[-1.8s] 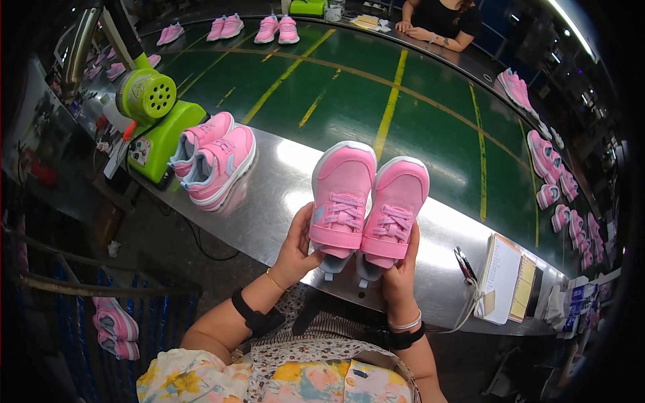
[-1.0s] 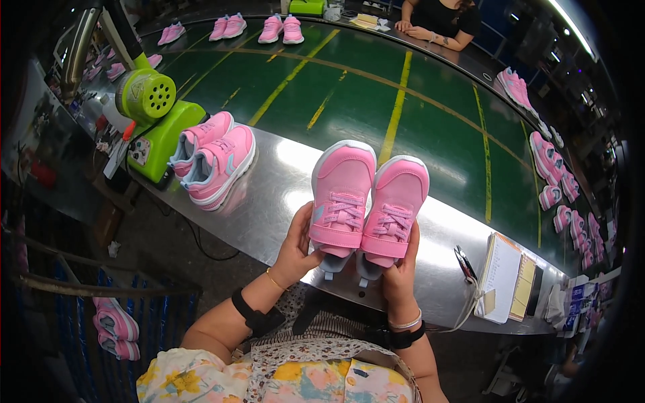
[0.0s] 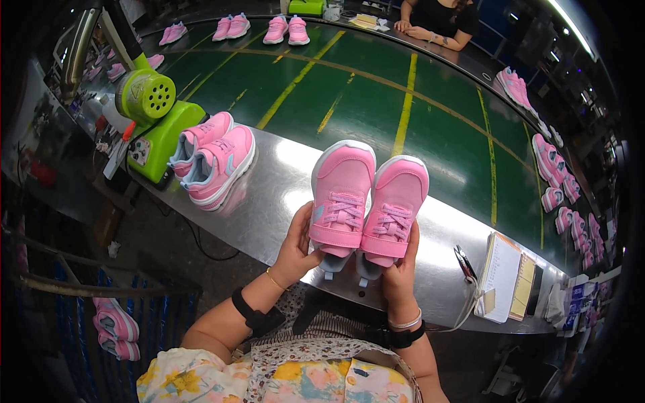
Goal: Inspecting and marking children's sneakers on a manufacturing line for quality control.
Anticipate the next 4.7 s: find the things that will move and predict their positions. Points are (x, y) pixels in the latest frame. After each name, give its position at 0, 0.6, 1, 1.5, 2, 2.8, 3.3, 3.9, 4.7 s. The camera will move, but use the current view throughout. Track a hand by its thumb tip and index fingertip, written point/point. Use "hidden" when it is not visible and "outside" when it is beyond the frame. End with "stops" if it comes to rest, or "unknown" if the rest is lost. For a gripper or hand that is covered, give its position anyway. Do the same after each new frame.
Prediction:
pink child's sneaker: (341, 203) (333, 196) (346, 214) (349, 213) (348, 209) (327, 220) (227, 155) stops
pink child's sneaker: (393, 215) (387, 207) (402, 223) (403, 221) (402, 217) (379, 227) (376, 228) (375, 227) (260, 163)
pink child's sneaker: (200, 140) (200, 140) (200, 140) (200, 140) (200, 140) (200, 140) (200, 140) (199, 141) (319, 155)
pink child's sneaker: (219, 167) (219, 167) (219, 167) (219, 167) (219, 167) (219, 167) (219, 167) (225, 166) (358, 209)
left hand: (327, 255)/(311, 201) (315, 252)/(300, 198) (331, 264)/(316, 210) (334, 261)/(318, 207) (332, 259)/(319, 207) (323, 253)/(312, 210) (266, 216)/(231, 187) (201, 209)/(197, 184) (317, 281)/(304, 250)
right hand: (379, 253)/(410, 215) (372, 248)/(404, 210) (383, 268)/(420, 225) (385, 266)/(418, 223) (387, 266)/(417, 223) (401, 259)/(399, 228) (391, 274)/(416, 225) (369, 293)/(391, 252) (361, 269)/(398, 223)

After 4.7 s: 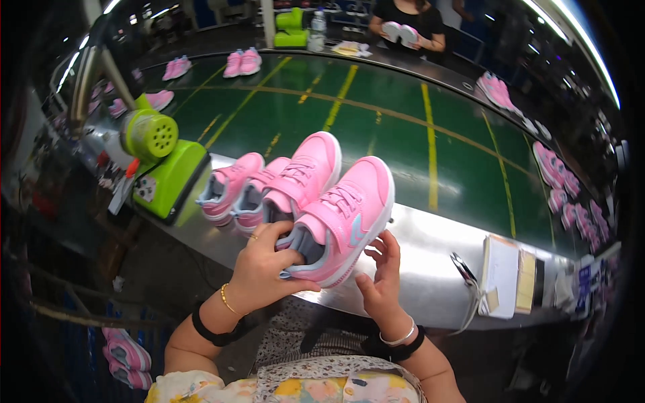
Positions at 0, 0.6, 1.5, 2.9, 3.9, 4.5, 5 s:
pink child's sneaker: (300, 179) (359, 228) (329, 253) (328, 250) (330, 245) (332, 253) (289, 319)
pink child's sneaker: (343, 222) (390, 250) stops
black thread snips: (456, 258) (455, 252) (343, 287) (344, 289) (321, 268) (366, 256) (361, 299)
left hand: (313, 289)/(298, 263) (361, 273)/(357, 249) (315, 281)/(309, 264) (308, 259)/(305, 254) (311, 259)/(308, 255) (311, 260)/(315, 237) (291, 288)/(308, 290)
right hand: (351, 273)/(378, 228) (458, 266)/(462, 254) (347, 305)/(343, 283) (342, 305)/(343, 278) (333, 282)/(327, 264) (363, 271)/(369, 244) (357, 310)/(357, 281)

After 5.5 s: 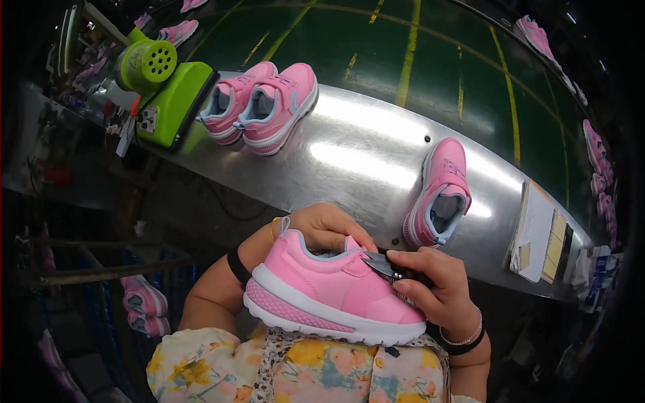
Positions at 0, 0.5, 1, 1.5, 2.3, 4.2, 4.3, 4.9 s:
pink child's sneaker: (333, 290) (330, 282) (368, 320) (359, 313) (406, 166) (433, 158) stops
pink child's sneaker: (439, 192) (439, 192) (439, 192) (439, 192) (472, 198) (481, 186) stops
black thread snips: (390, 269) (386, 264) (408, 286) (405, 282) (510, 245) stops
left hand: (349, 248)/(367, 252) (348, 243)/(364, 248) (382, 281)/(393, 282) (380, 274)/(395, 273) (380, 173)/(385, 129) (413, 201)/(410, 151) stops
right hand: (393, 289)/(392, 255) (388, 281)/(387, 249) (420, 313)/(422, 287) (416, 308)/(418, 279) (471, 221)/(480, 197) (457, 225)/(483, 201) stops

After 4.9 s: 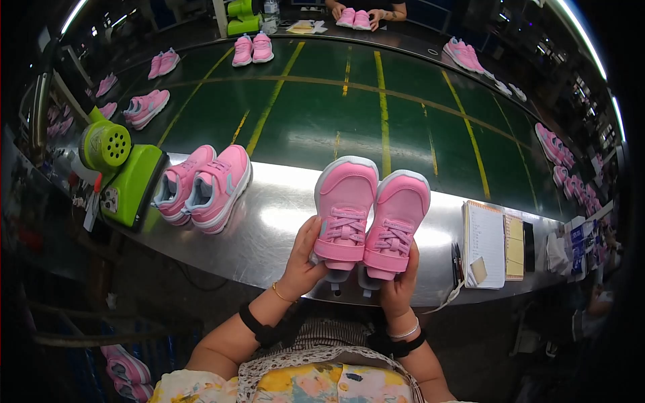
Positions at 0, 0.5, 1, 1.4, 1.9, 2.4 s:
pink child's sneaker: (344, 217) (340, 216) (337, 216) (313, 215) (217, 175) (221, 168)
pink child's sneaker: (396, 228) (394, 227) (390, 225) (351, 228) (253, 182) (254, 177)
right hand: (379, 267)/(404, 240) (383, 264)/(410, 238) (375, 263)/(403, 237) (359, 252)/(378, 225) (258, 226)/(265, 195) (413, 233)/(422, 218)

